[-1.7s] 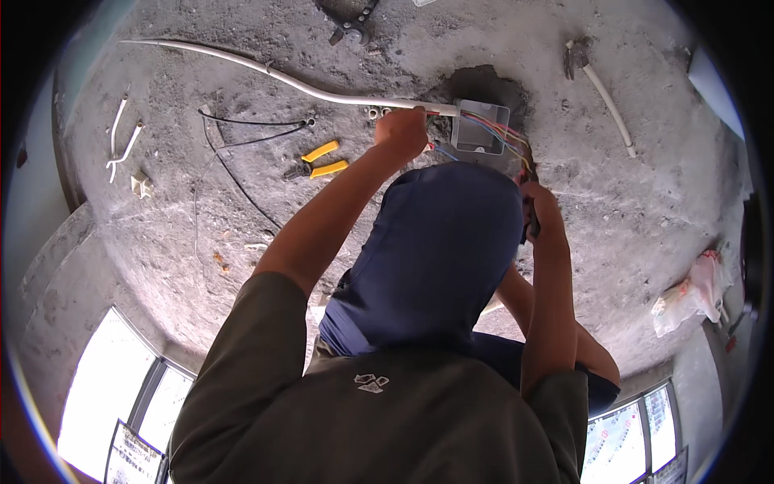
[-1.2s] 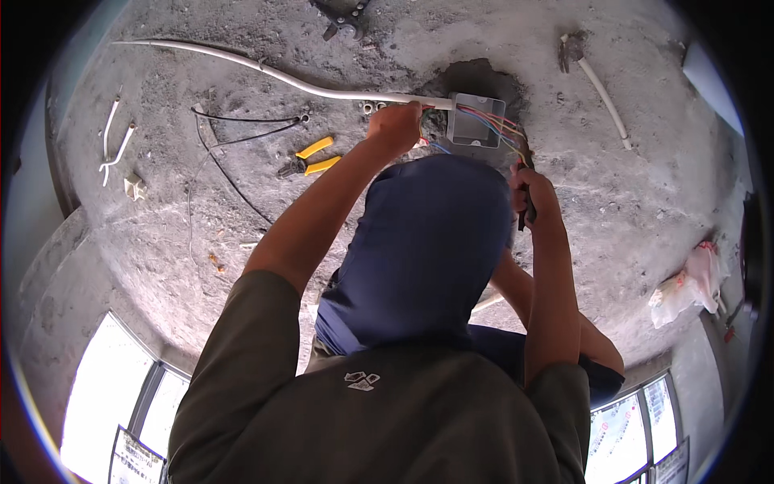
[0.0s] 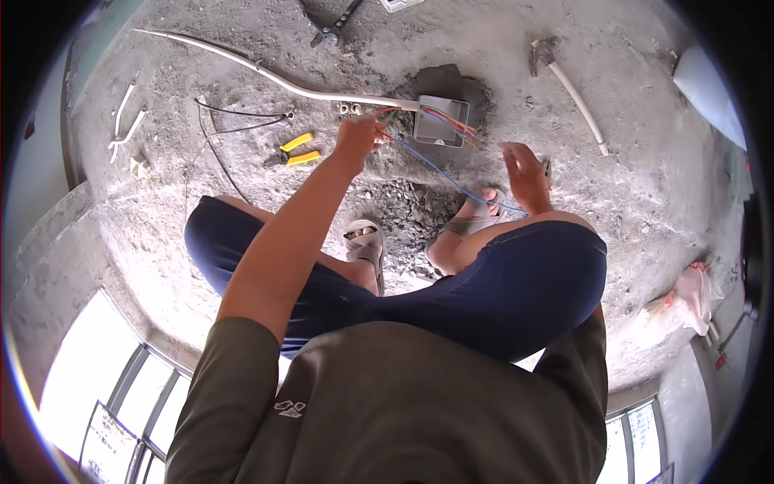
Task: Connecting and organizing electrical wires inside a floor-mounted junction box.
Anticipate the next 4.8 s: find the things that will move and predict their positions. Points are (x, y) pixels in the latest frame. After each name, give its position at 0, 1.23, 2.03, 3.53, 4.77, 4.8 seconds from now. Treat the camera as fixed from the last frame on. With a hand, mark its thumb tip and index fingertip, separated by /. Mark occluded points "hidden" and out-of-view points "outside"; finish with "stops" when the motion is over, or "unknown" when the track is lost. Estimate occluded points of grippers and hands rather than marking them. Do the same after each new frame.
gray square junction box: (441, 121) (456, 119) (457, 119) (457, 133) stops
bundle of multicolored wires: (450, 121) (458, 126) (450, 128) (449, 147) stops
left hand: (388, 119)/(391, 122) (400, 114)/(398, 116) (403, 150)/(387, 134) (400, 127)/(400, 138) (398, 131)/(391, 137) (400, 131)/(391, 135)
right hand: (522, 160)/(519, 149) (472, 132)/(453, 115) (468, 140)/(449, 119) (443, 141)/(441, 152) (450, 135)/(456, 146) (449, 133)/(455, 145)

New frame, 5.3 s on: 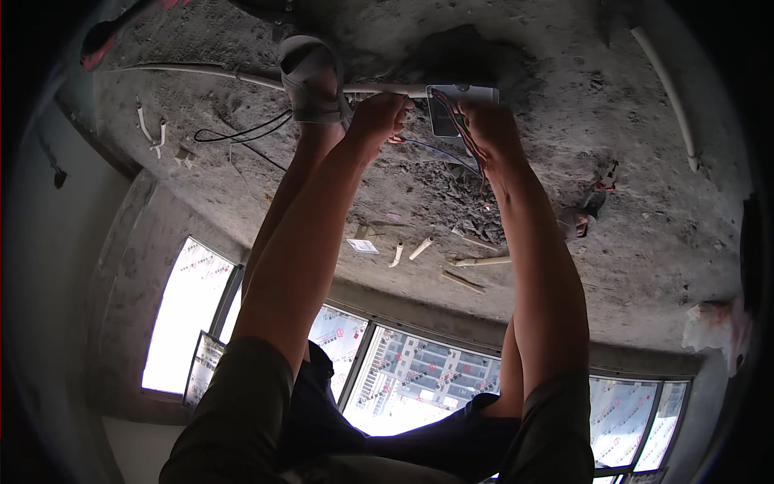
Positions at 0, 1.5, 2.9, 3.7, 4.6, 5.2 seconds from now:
left hand: (397, 98)/(407, 107) (392, 116)/(401, 117) (366, 177)/(375, 166) (398, 103)/(406, 111) (396, 101)/(408, 113) (401, 112)/(402, 106)
right hand: (456, 109)/(449, 112) (481, 123)/(475, 126) (474, 106)/(481, 110) (479, 116)/(475, 115) (482, 157)/(464, 149) (456, 115)/(437, 118)

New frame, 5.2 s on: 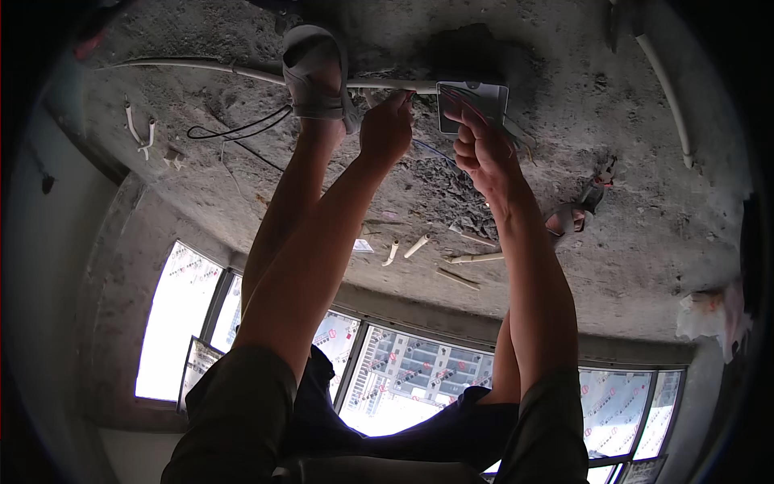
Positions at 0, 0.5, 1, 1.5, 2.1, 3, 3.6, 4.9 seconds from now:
left hand: (408, 107)/(408, 101) (406, 101)/(404, 95) (413, 103)/(411, 97) (416, 102)/(414, 98) (396, 90)/(397, 94) (397, 101)/(393, 97) (410, 104)/(408, 101) (404, 108)/(396, 109)
right hand: (467, 111)/(447, 114) (476, 108)/(458, 108) (473, 106)/(460, 109) (480, 110)/(465, 115) (481, 104)/(472, 110) (479, 107)/(472, 115) (492, 111)/(477, 115) (508, 118)/(492, 118)

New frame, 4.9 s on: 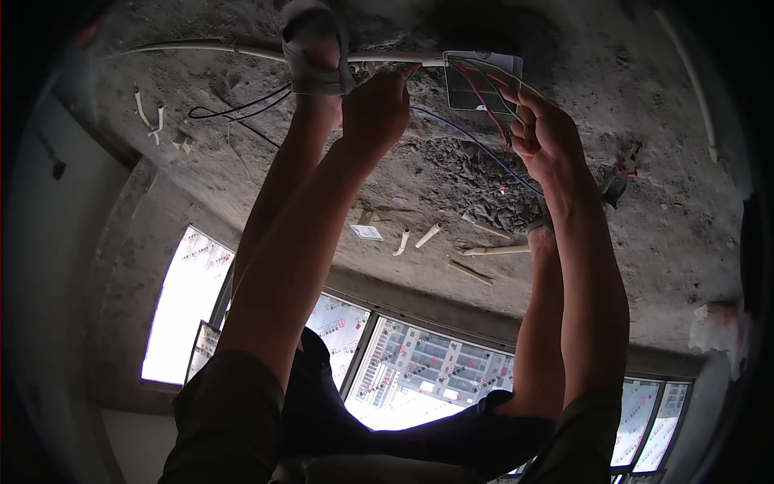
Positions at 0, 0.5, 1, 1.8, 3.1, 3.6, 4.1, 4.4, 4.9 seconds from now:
bundle of multicolored wires: (486, 92) (476, 88) (465, 100) (489, 100) (470, 95) (458, 56) (458, 58) (438, 71) (488, 96)
left hand: (404, 83)/(397, 84) (401, 76)/(395, 72) (445, 104)/(450, 106) (468, 87)/(479, 88) (455, 82)/(464, 85) (468, 61)/(475, 45) (436, 41)/(436, 32) (457, 63)/(455, 47) (411, 71)/(406, 67)
right hand: (518, 92)/(500, 92) (518, 88)/(501, 90) (473, 141)/(450, 130) (514, 119)/(518, 126) (464, 118)/(450, 125) (499, 7)/outside (509, 7)/outside (511, 38)/(487, 38) (467, 143)/(462, 124)

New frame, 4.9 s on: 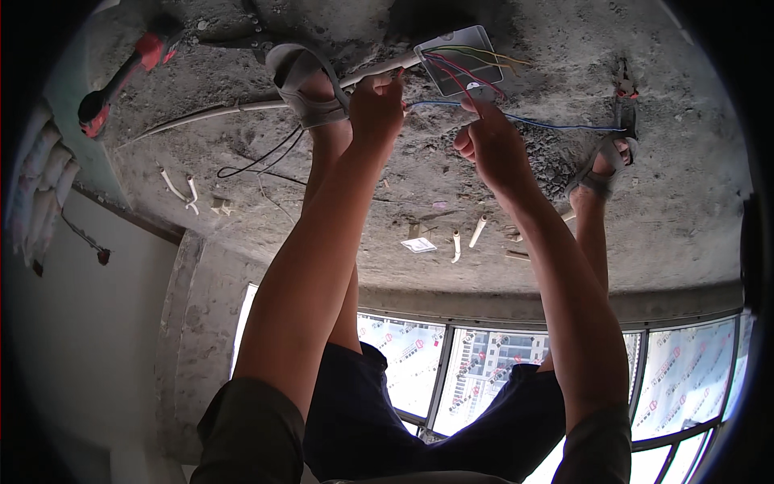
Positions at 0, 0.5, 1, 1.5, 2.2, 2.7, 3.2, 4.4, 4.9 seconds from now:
left hand: (392, 75)/(387, 73) (402, 97)/(402, 98) (390, 97)/(386, 95) (389, 97)/(392, 98) (391, 85)/(401, 93) (389, 86)/(395, 84) (384, 80)/(390, 78) (385, 91)/(391, 102) (388, 88)/(388, 87)
right hand: (465, 120)/(455, 105) (462, 90)/(443, 90) (481, 62)/(481, 72) (486, 83)/(470, 87) (495, 74)/(487, 81) (482, 66)/(487, 73) (488, 60)/(484, 68) (466, 44)/(478, 46) (478, 51)/(487, 55)

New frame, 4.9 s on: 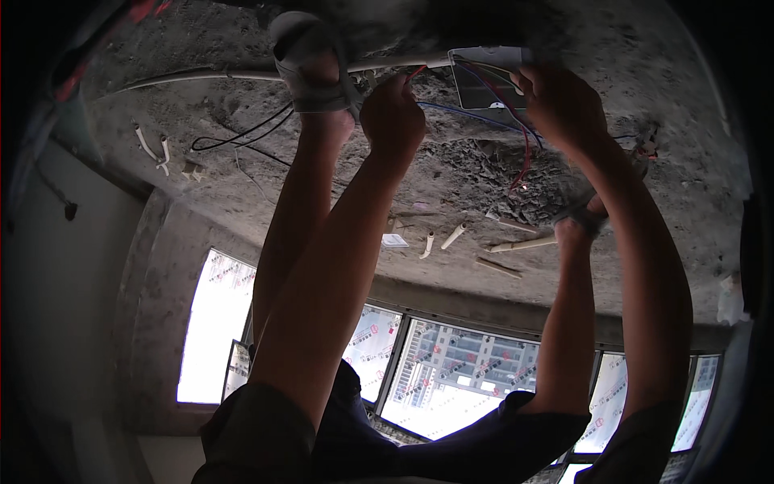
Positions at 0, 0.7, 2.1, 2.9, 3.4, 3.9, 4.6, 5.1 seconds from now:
left hand: (407, 86)/(407, 85) (411, 85)/(411, 87) (407, 82)/(421, 98) (403, 82)/(408, 90) (406, 81)/(412, 94) (419, 93)/(417, 94) (450, 260)/(451, 247) (538, 356)/(538, 338)
right hand: (519, 77)/(525, 81) (534, 69)/(540, 75) (525, 124)/(498, 106) (541, 92)/(522, 89) (539, 111)/(526, 110) (523, 169)/(506, 157) (503, 294)/(491, 270) (650, 298)/(648, 266)

